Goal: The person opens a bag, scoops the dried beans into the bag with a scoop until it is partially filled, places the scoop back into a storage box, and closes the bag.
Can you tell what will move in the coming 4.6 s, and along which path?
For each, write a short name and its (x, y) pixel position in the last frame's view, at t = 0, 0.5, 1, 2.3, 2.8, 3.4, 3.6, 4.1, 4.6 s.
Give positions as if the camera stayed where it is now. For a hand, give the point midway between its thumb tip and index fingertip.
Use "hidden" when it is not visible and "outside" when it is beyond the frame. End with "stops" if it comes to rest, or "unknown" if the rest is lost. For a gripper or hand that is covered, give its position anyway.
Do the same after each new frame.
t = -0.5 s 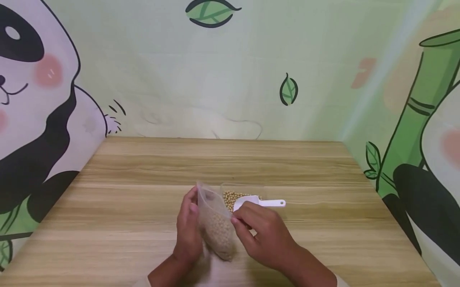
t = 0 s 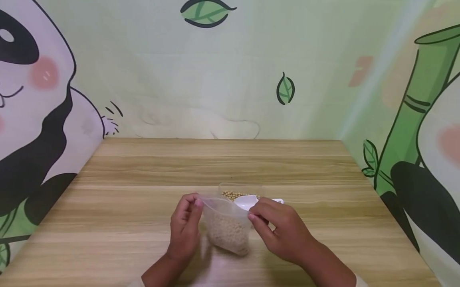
clear zip bag of beans: (227, 226) (234, 228) (233, 232) (233, 233) (233, 234) (234, 232) (234, 233) (218, 233) (187, 225)
left hand: (202, 196) (204, 204) (209, 205) (225, 209) (227, 207) (220, 209) (218, 210) (205, 209) (176, 194)
right hand: (246, 213) (256, 210) (251, 211) (240, 212) (236, 213) (244, 210) (245, 210) (233, 214) (203, 199)

